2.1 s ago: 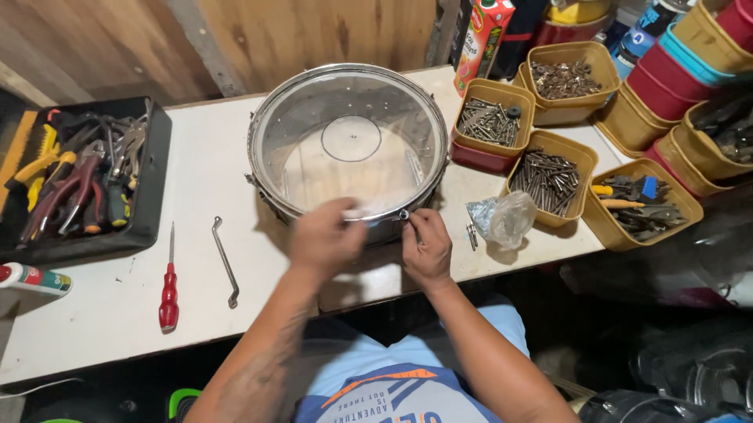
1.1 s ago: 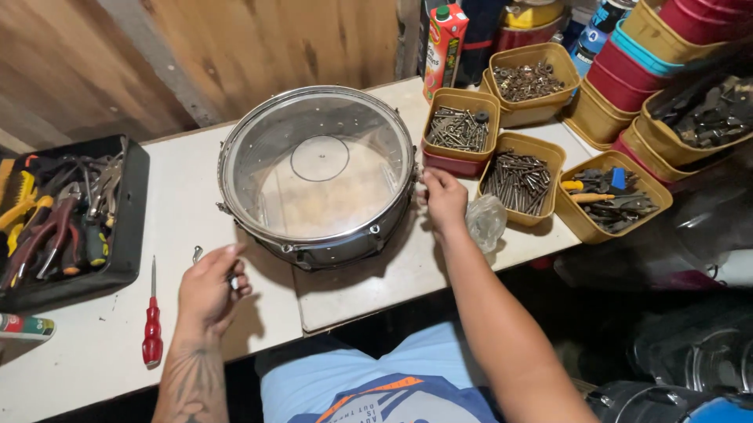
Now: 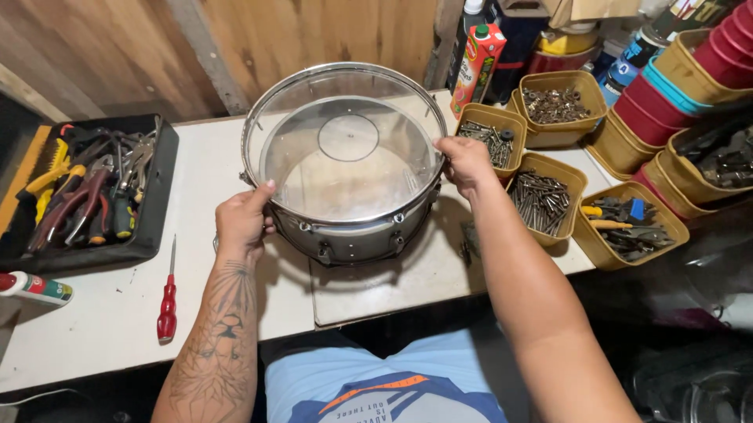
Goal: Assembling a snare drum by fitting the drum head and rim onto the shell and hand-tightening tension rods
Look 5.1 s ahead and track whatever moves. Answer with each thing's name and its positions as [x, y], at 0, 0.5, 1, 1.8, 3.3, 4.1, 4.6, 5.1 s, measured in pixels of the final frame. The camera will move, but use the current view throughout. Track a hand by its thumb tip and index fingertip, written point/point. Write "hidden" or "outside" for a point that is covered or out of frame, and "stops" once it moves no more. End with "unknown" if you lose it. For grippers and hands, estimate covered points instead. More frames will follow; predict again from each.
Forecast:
clear drum head with chrome rim: [345, 141] [344, 142] [330, 141] [217, 167] [286, 172] [134, 169] [134, 174] [129, 180]
left hand: [272, 184]/[270, 200] [270, 184]/[266, 201] [251, 182]/[249, 200] [119, 223]/[123, 242] [185, 211]/[184, 227] [27, 215]/[26, 227] [23, 228]/[32, 231] [14, 223]/[22, 228]
right hand: [436, 144]/[438, 144] [434, 144]/[436, 145] [421, 136]/[424, 138] [317, 150]/[325, 155] [382, 179]/[387, 184] [213, 164]/[224, 171] [200, 169]/[210, 175] [203, 179]/[214, 186]

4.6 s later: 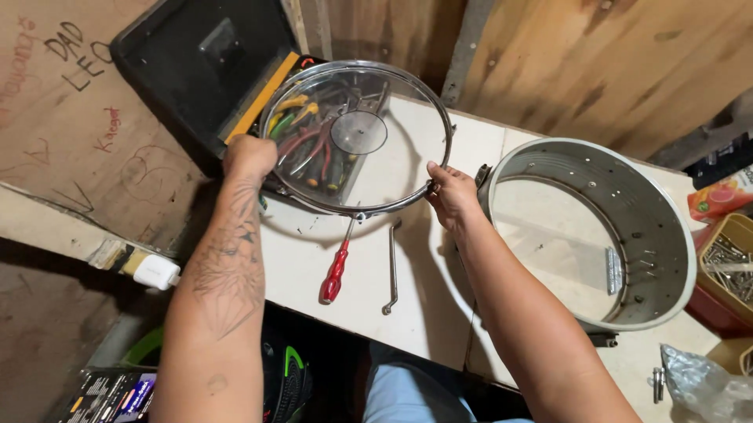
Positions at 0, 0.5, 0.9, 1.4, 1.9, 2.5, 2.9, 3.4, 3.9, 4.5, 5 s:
clear drum head with chrome rim: [356, 136] [354, 142] [351, 144] [353, 144] [359, 149] [367, 154] stops
left hand: [261, 147]/[261, 150] [272, 147]/[269, 151] [277, 145]/[264, 149] [274, 144]/[257, 139] [286, 153]/[266, 142] [301, 157]/[272, 148] [332, 151]/[305, 143] [533, 255]/[487, 245] outside [639, 358]/[637, 319] [642, 371]/[642, 335]
right hand: [428, 163]/[432, 172] [423, 173]/[426, 182] [427, 175]/[428, 186] [429, 183]/[427, 193] [420, 190]/[441, 193] [415, 204]/[439, 200] [404, 257]/[429, 226] [585, 367]/[587, 360] [645, 398]/[613, 391] [619, 390]/[617, 387] [643, 397]/[655, 377]

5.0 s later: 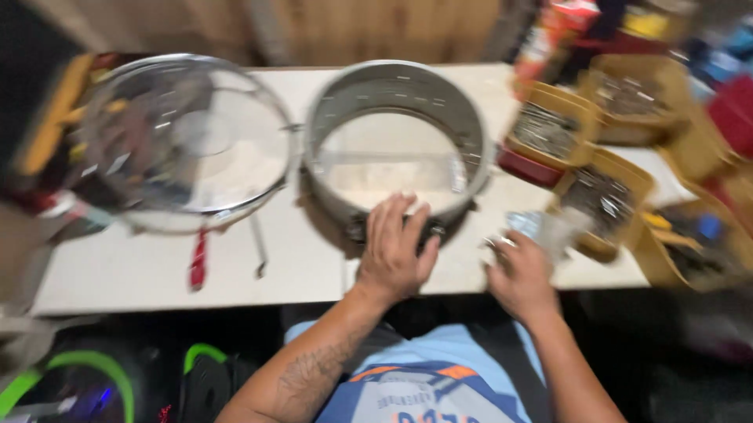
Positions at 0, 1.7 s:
red-handled screwdriver: [199, 255] [503, 247]
left hand: [436, 238]/[426, 208] [514, 270]/[489, 284]
right hand: [491, 264]/[492, 244] outside

